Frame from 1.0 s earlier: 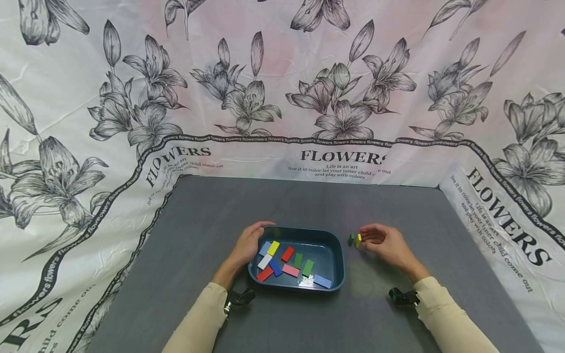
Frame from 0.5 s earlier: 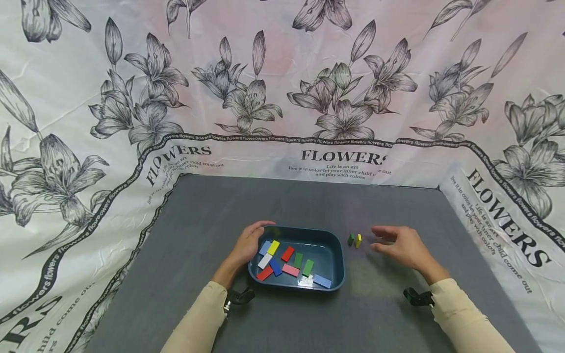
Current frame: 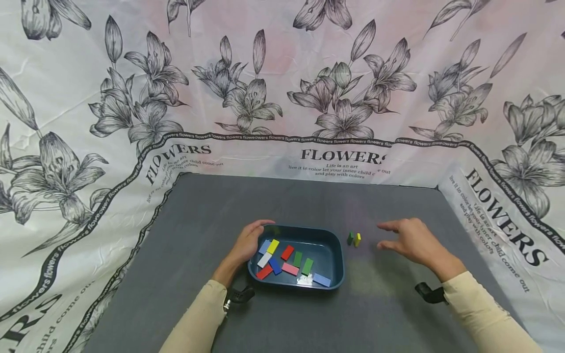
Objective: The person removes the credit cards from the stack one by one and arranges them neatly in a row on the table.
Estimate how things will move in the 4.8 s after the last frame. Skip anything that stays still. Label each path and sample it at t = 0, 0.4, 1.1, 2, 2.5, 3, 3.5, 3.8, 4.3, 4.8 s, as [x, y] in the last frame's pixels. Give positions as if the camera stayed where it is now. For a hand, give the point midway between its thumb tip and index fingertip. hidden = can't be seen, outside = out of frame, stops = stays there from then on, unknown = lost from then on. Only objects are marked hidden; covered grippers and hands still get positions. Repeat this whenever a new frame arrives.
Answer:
right hand: [380, 236] [371, 233] [346, 233] [331, 238] [318, 248] [314, 257] [311, 266] stops

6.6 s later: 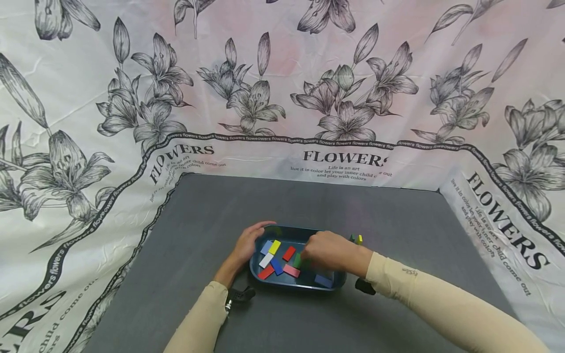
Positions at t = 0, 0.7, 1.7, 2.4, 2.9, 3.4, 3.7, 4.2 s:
green domino block: [307, 263] [324, 239] [357, 226] [373, 225] [375, 229] [371, 235] [369, 237] [367, 239]
right hand: [312, 264] [325, 244] [358, 230] [374, 228] [378, 230] [374, 235] [373, 238] [371, 240]

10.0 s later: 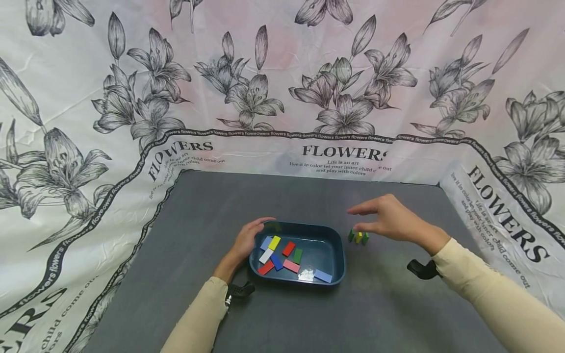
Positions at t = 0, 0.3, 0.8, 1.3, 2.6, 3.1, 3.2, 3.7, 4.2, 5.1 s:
right hand: [354, 221] [347, 222] [335, 228] [321, 235] [301, 257] stops

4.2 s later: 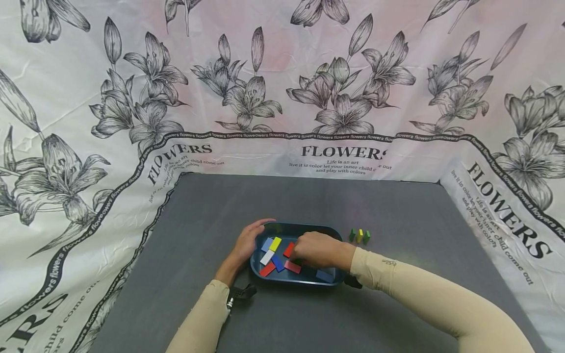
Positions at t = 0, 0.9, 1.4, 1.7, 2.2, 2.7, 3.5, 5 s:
green domino block: hidden hidden hidden [302, 255] [311, 246] [320, 238] [337, 226] [378, 219]
right hand: [301, 262] [302, 261] [301, 260] [304, 257] [311, 250] [320, 242] [340, 228] [381, 220]

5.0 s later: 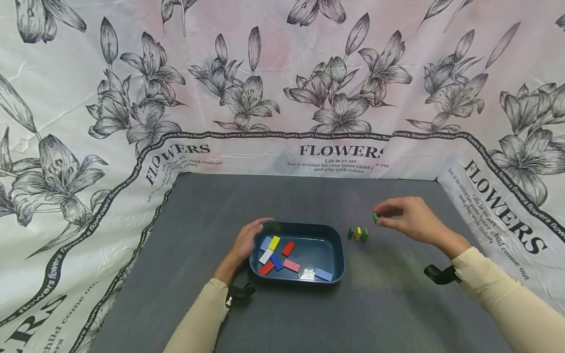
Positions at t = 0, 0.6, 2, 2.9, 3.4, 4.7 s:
green domino block: [375, 217] [376, 224] [372, 235] stops
right hand: [378, 218] [379, 224] [375, 233] [375, 235] [375, 235] [383, 235]

